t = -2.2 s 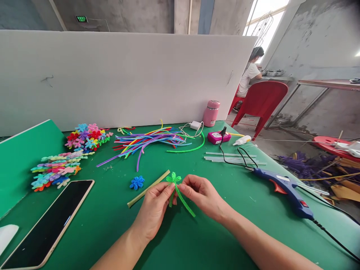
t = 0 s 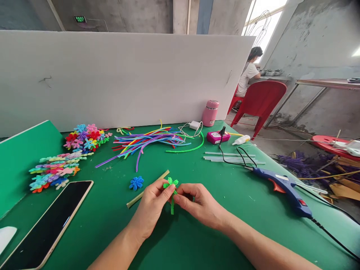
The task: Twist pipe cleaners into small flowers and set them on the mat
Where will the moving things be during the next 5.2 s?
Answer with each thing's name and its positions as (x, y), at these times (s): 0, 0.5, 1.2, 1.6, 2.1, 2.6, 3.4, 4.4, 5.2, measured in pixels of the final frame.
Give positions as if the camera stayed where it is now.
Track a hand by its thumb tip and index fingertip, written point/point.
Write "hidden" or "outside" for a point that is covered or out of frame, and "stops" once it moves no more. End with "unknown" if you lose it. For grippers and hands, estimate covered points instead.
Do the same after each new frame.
right hand: (175, 196)/(180, 207) (176, 193)/(180, 203) (177, 188)/(182, 196) (177, 186)/(180, 194) (178, 184)/(178, 186) (178, 194)/(173, 192) (179, 193)/(176, 188) (177, 187)/(179, 198) (178, 191)/(174, 190)

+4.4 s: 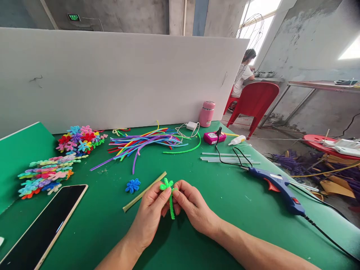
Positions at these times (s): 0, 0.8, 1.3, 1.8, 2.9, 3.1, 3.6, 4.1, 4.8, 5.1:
left hand: (173, 188)/(173, 196) (174, 188)/(173, 194) (173, 187)/(168, 197) (172, 188)/(169, 198) (176, 191)/(175, 198) (177, 192)/(175, 199) (176, 192)/(174, 203) (172, 190)/(171, 198) (168, 185)/(164, 198) (172, 187)/(167, 201)
right hand: (175, 190)/(176, 200) (175, 193)/(171, 193) (175, 194)/(172, 191) (175, 196)/(172, 194) (178, 200)/(175, 201) (178, 197)/(178, 205) (175, 193)/(180, 200) (176, 189)/(182, 196) (173, 197)/(174, 199) (178, 198)/(176, 203)

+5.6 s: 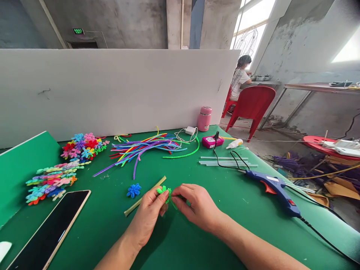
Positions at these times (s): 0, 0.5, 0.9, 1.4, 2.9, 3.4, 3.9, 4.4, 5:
green pipe cleaner flower: (164, 192) (166, 192) (167, 193) (172, 195) (167, 201) (166, 201) (165, 198) (167, 194) (169, 194)
left hand: (170, 191)/(168, 197) (171, 192)/(167, 205) (170, 191)/(165, 206) (172, 196)/(172, 205) (174, 200)/(167, 214) (172, 201)/(166, 214) (166, 188)/(168, 203) (166, 189)/(168, 203) (172, 198)/(170, 208)
right hand: (174, 198)/(172, 202) (173, 197)/(175, 205) (175, 198)/(177, 203) (174, 196)/(178, 205) (174, 200)/(179, 203) (172, 201)/(177, 205) (170, 197)/(175, 203) (172, 195)/(177, 201) (176, 190)/(174, 188)

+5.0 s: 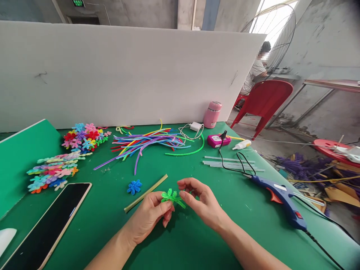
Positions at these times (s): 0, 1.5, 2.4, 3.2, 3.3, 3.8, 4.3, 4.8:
green pipe cleaner flower: (170, 197) (171, 197) (165, 198) (166, 197) (166, 198) (161, 196) (165, 198) (166, 197)
left hand: (174, 202)/(171, 211) (170, 193)/(167, 205) (172, 194)/(165, 203) (173, 197)/(170, 209) (172, 195)/(169, 207) (169, 193)/(163, 202) (172, 196)/(166, 206) (175, 198)/(170, 210)
right hand: (179, 194)/(176, 190) (177, 195)/(180, 204) (174, 202)/(174, 199) (173, 197)/(176, 207) (174, 196)/(176, 207) (174, 200)/(171, 192) (174, 200)/(178, 211) (174, 196)/(180, 206)

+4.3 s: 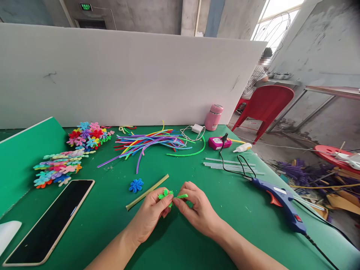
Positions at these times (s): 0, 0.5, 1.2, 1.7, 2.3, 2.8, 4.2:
green pipe cleaner flower: (166, 196) (168, 195) (164, 194) (167, 194) (166, 196) (161, 194) (159, 194)
right hand: (176, 198)/(180, 210) (175, 195)/(181, 205) (174, 201)/(173, 197) (177, 195)/(181, 208) (175, 198)/(177, 209) (180, 197)/(174, 185) (177, 203)/(175, 183)

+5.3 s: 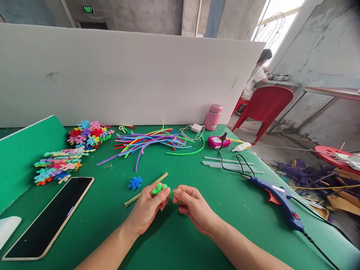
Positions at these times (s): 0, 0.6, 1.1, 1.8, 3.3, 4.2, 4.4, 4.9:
left hand: (170, 188)/(166, 199) (170, 188)/(169, 196) (170, 188)/(168, 195) (167, 186)/(164, 194) (171, 191)/(171, 203) (172, 192)/(172, 204) (173, 194)/(174, 205) (168, 189)/(165, 204)
right hand: (174, 191)/(179, 202) (172, 191)/(173, 204) (170, 193)/(173, 207) (172, 196)/(169, 193) (177, 191)/(180, 200) (176, 191)/(180, 206) (177, 192)/(183, 202) (176, 198)/(172, 190)

